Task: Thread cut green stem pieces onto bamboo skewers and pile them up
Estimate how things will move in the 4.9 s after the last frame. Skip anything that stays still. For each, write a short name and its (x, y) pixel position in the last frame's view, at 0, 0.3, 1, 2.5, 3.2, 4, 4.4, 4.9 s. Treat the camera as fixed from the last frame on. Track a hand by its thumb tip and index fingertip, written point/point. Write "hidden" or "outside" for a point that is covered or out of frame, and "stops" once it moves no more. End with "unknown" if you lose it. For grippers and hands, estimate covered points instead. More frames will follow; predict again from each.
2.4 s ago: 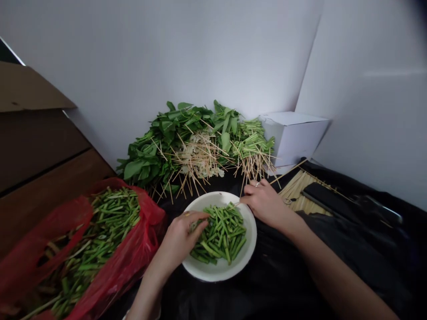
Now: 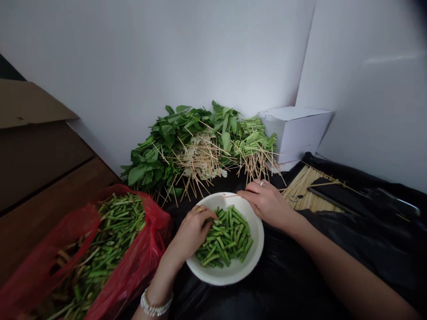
bamboo skewer: (236, 196) (235, 194) (235, 195) (229, 205) (227, 216) (233, 198) stops
green stem piece: hidden (211, 206) (204, 205) (207, 205) (224, 212) (228, 201) stops
left hand: (211, 220)/(219, 220) (210, 209)/(211, 206) (206, 204)/(209, 198) (209, 209)/(207, 202) (223, 220)/(221, 213) (225, 243)/(228, 237) (220, 246)/(223, 242) (205, 207)/(199, 196)
right hand: (244, 197)/(237, 195) (245, 197)/(237, 193) (244, 200)/(236, 194) (240, 208)/(231, 204) (237, 218)/(230, 217) (244, 202)/(235, 201) stops

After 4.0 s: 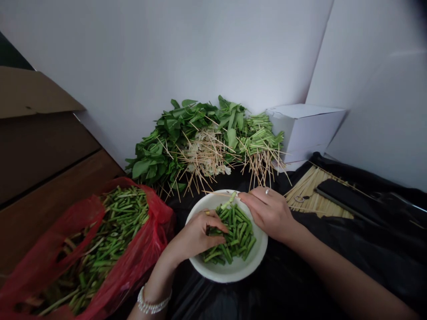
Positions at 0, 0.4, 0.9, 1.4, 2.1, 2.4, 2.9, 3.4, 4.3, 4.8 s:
bamboo skewer: (238, 196) (238, 195) (238, 195) (236, 198) (235, 202) (234, 205) (234, 206) (233, 209) (236, 199) (236, 200)
green stem piece: (232, 198) (231, 198) (232, 198) (231, 200) (230, 203) (229, 206) (228, 207) (227, 210) (230, 201) (230, 202)
green stem piece: hidden hidden (209, 205) (202, 202) (200, 203) (208, 206) (212, 209) (221, 211) (224, 201) (225, 201)
left hand: (227, 240)/(230, 234) (222, 243)/(225, 239) (208, 204)/(202, 192) (201, 200)/(198, 190) (201, 201)/(197, 195) (209, 206)/(204, 199) (215, 210)/(211, 205) (225, 218)/(222, 212) (234, 234)/(230, 233) (222, 237)/(243, 234)
right hand: (248, 201)/(240, 199) (249, 201)/(239, 198) (249, 201)/(240, 198) (247, 202)/(239, 201) (247, 205)/(237, 202) (245, 209)/(236, 205) (244, 210)/(234, 206) (245, 211)/(234, 209) (246, 203)/(236, 201) (247, 203)/(237, 201)

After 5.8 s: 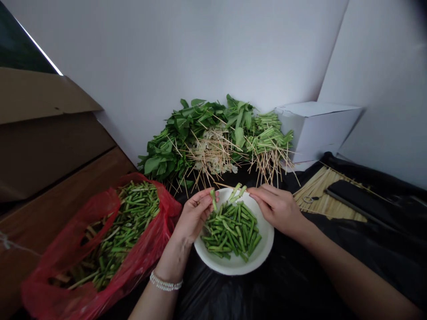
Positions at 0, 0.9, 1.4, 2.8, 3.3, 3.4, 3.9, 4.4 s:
bamboo skewer: (247, 191) (242, 199) (242, 199) (241, 204) (240, 204) (244, 196) (244, 195) (247, 191)
green stem piece: (241, 193) (238, 201) (238, 201) (234, 205) (234, 206) (236, 198) (236, 198) (239, 193)
green stem piece: (235, 192) (232, 201) (232, 201) (229, 206) (228, 206) (232, 197) (231, 196) (233, 191)
green stem piece: (214, 200) (209, 198) (212, 197) (221, 203) (224, 205) (226, 196) (226, 195) (229, 190)
left hand: (214, 197)/(213, 190) (210, 197)/(208, 189) (213, 198)/(211, 193) (223, 207)/(219, 203) (228, 210)/(224, 204) (230, 214)/(227, 206) (237, 239)/(250, 233) (233, 221)/(238, 218)
right hand: (256, 197)/(246, 193) (253, 203)/(243, 201) (250, 204)/(242, 201) (249, 207)/(243, 209) (250, 206)/(242, 207) (253, 201)/(245, 201) (252, 201)/(244, 199) (254, 197)/(247, 194)

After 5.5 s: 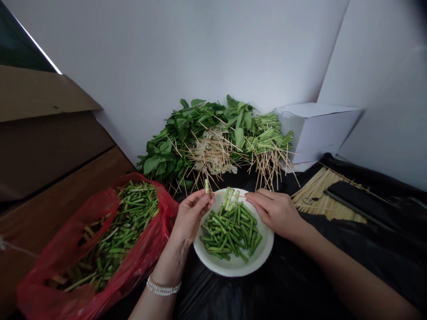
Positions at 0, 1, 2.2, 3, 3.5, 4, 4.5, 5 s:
bamboo skewer: (243, 197) (243, 197) (241, 203) (246, 195) (249, 189) (249, 189) (248, 189) (246, 192)
green stem piece: (236, 198) (236, 199) (234, 205) (238, 197) (241, 190) (242, 190) (241, 190) (239, 193)
green stem piece: (230, 197) (230, 198) (228, 204) (232, 195) (236, 188) (236, 188) (236, 188) (234, 191)
green stem piece: (226, 197) (226, 198) (224, 205) (228, 194) (231, 187) (231, 187) (231, 187) (230, 191)
green stem piece: (207, 188) (208, 188) (220, 199) (225, 190) (226, 183) (227, 183) (227, 183) (226, 187)
green stem piece: hidden hidden hidden hidden hidden hidden (223, 199) (211, 191)
left hand: (211, 197)/(209, 192) (211, 197)/(209, 191) (221, 204)/(218, 202) (235, 240)/(239, 224) (241, 219)/(257, 219) (234, 210)/(237, 207) (224, 198)/(227, 197) (214, 192)/(217, 187)
right hand: (252, 201)/(245, 200) (252, 201)/(245, 201) (250, 206)/(243, 208) (253, 198)/(247, 198) (258, 194)/(250, 192) (257, 194)/(249, 193) (256, 195)/(249, 193) (254, 197)/(246, 194)

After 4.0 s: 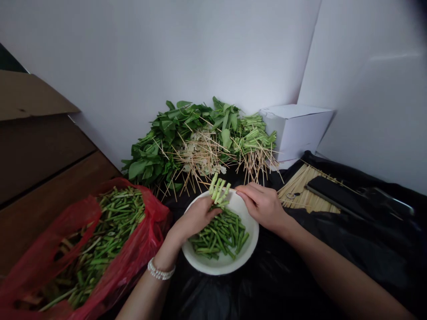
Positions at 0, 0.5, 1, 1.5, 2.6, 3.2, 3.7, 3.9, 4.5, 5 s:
bamboo skewer: (234, 189) (233, 189) (232, 192) (230, 196) (229, 199) (228, 201) (232, 194) (231, 193) (230, 196) (231, 197)
green stem piece: (227, 191) (227, 191) (225, 194) (224, 198) (223, 201) (222, 205) (226, 196) (225, 197) (225, 199) (225, 201)
green stem piece: (222, 189) (222, 190) (220, 193) (219, 197) (219, 200) (219, 204) (223, 196) (223, 195) (222, 198) (222, 199)
green stem piece: (217, 188) (217, 189) (216, 193) (215, 197) (215, 200) (216, 204) (220, 195) (220, 194) (219, 197) (219, 199)
green stem piece: (213, 185) (213, 185) (212, 189) (212, 193) (210, 196) (213, 200) (218, 192) (217, 191) (216, 194) (216, 195)
green stem piece: hidden (210, 200) (198, 193) (197, 193) (200, 195) (209, 200) (214, 191) (213, 190) (212, 193) (212, 196)
left hand: (222, 210)/(224, 207) (210, 200)/(215, 199) (200, 194)/(204, 189) (197, 193)/(200, 188) (200, 199)/(198, 197) (209, 204)/(207, 202) (218, 216)/(223, 212) (218, 220)/(224, 217) (197, 195)/(196, 190) (203, 200)/(205, 192)
right hand: (241, 194)/(234, 193) (240, 195)/(234, 193) (239, 197)/(232, 195) (238, 199)/(231, 197) (239, 203)/(230, 202) (237, 206)/(229, 205) (241, 198)/(233, 194) stops

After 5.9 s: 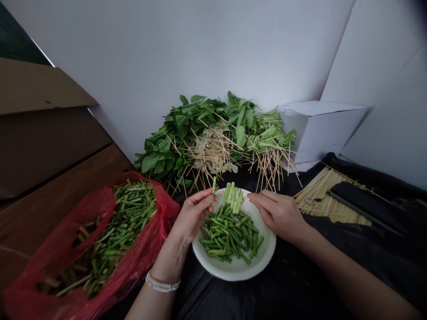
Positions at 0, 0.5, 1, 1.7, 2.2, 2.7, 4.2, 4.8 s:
green stem piece: (214, 188) (215, 190) (216, 191) (221, 197) (226, 185) (225, 187) (223, 192) (223, 193)
left hand: (216, 197)/(214, 190) (216, 198)/(214, 195) (219, 200)/(215, 196) (224, 203)/(219, 200) (231, 214)/(230, 209) (240, 232)/(250, 227) (211, 194)/(210, 187) (214, 197)/(212, 190)
right hand: (257, 202)/(247, 197) (256, 205)/(245, 202) (255, 206)/(245, 203) (253, 209)/(245, 210) (257, 201)/(249, 199) (257, 202)/(248, 200) stops

